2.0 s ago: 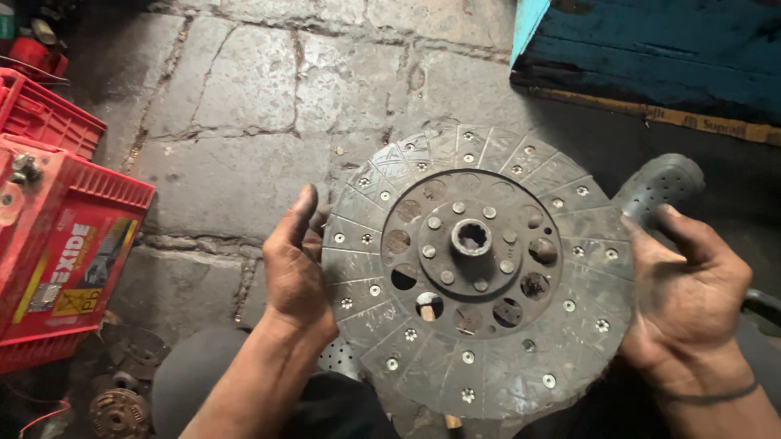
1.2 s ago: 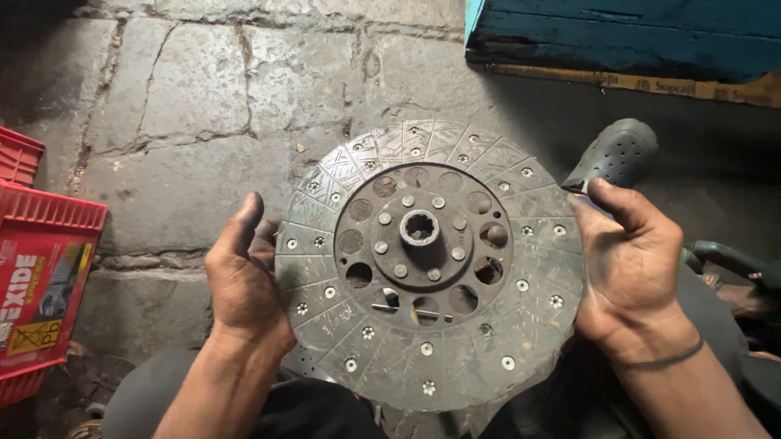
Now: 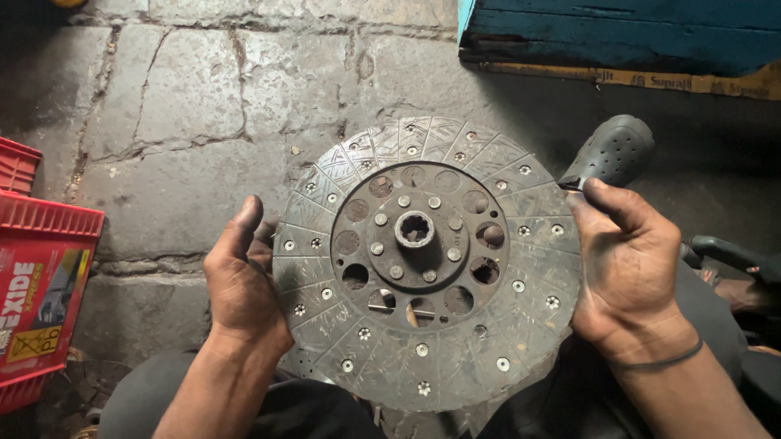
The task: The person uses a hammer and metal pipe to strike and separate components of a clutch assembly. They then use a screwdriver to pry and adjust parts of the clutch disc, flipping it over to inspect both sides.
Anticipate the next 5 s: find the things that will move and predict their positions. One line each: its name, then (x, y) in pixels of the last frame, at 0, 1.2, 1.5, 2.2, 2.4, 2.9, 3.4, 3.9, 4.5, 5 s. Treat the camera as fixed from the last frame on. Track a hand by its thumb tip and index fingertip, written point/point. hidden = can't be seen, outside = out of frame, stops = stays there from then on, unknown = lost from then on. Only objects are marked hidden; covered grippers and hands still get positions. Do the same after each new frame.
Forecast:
left hand: (249, 199)/(312, 199) (249, 201)/(307, 193) (248, 201)/(305, 200) (247, 206)/(296, 201) (246, 206)/(298, 201) (249, 205)/(295, 203) (250, 204)/(298, 196) (279, 210)/(293, 210) (286, 227)/(288, 214) (291, 234)/(295, 215)
right hand: (594, 187)/(558, 186) (595, 188)/(558, 183) (600, 183)/(561, 176) (587, 183)/(567, 176) (582, 193)/(569, 182) (602, 191)/(548, 178) (581, 191)/(574, 187) (561, 192)/(528, 195) (561, 218)/(537, 193) (564, 233)/(543, 188)

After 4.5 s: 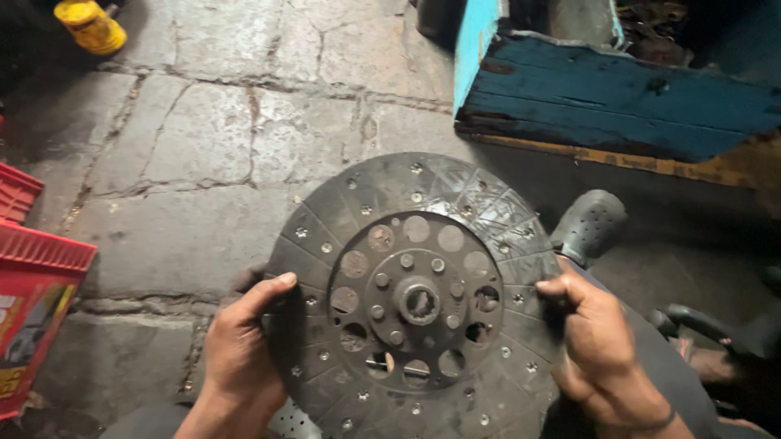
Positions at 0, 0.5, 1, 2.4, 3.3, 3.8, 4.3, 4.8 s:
right hand: (545, 284)/(523, 258) (548, 298)/(528, 253) (559, 258)/(533, 257) (577, 253)/(535, 249) (572, 268)/(547, 261) (568, 270)/(551, 261) (570, 270)/(552, 252) (563, 264)/(539, 262)

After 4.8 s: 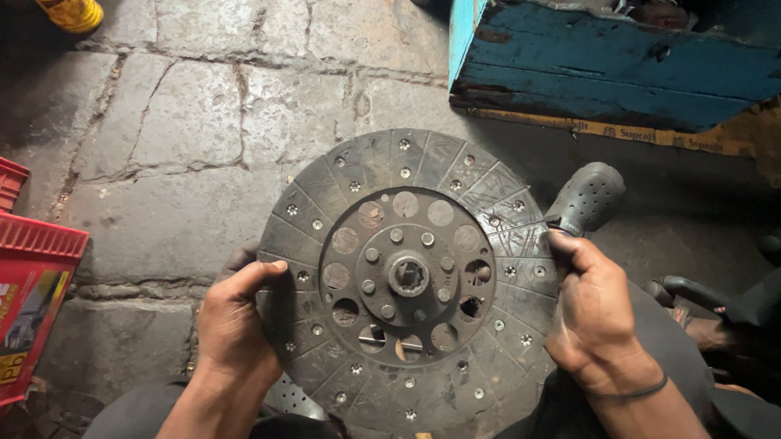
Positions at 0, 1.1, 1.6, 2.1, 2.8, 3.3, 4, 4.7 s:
dark gray riveted clutch disc: (408, 277) (405, 272) (424, 323) (421, 300) (415, 280) (402, 279) (403, 262) (391, 266)
left hand: (278, 262)/(280, 244) (233, 235)/(268, 236) (232, 218)/(259, 198) (246, 215)/(304, 226) (260, 226)/(301, 224) (255, 224)/(285, 228) (280, 208)/(302, 215) (271, 203)/(268, 222)
right hand: (557, 234)/(533, 233) (565, 240)/(564, 212) (575, 240)/(508, 211) (553, 238)/(528, 202) (558, 222)/(532, 191) (549, 269)/(552, 192) (550, 262)/(535, 187) (497, 262)/(491, 229)

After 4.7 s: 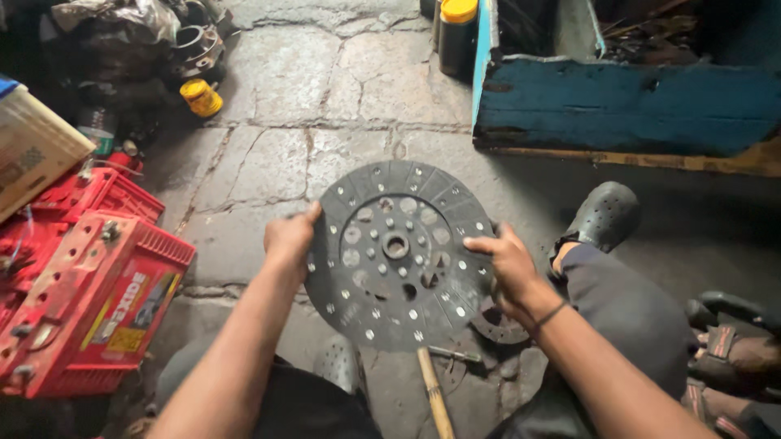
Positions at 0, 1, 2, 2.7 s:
dark gray riveted clutch disc: (397, 250) (370, 294) (364, 301) (361, 301)
wooden-handled hammer: (433, 390) (433, 390) (433, 390) (420, 309)
left hand: (317, 205)/(315, 222) (318, 272)/(303, 289) (354, 253)/(354, 253) (397, 257)/(395, 251)
right hand: (468, 240)/(469, 222) (419, 277)/(416, 269) (439, 325)/(435, 338) (452, 387)/(460, 382)

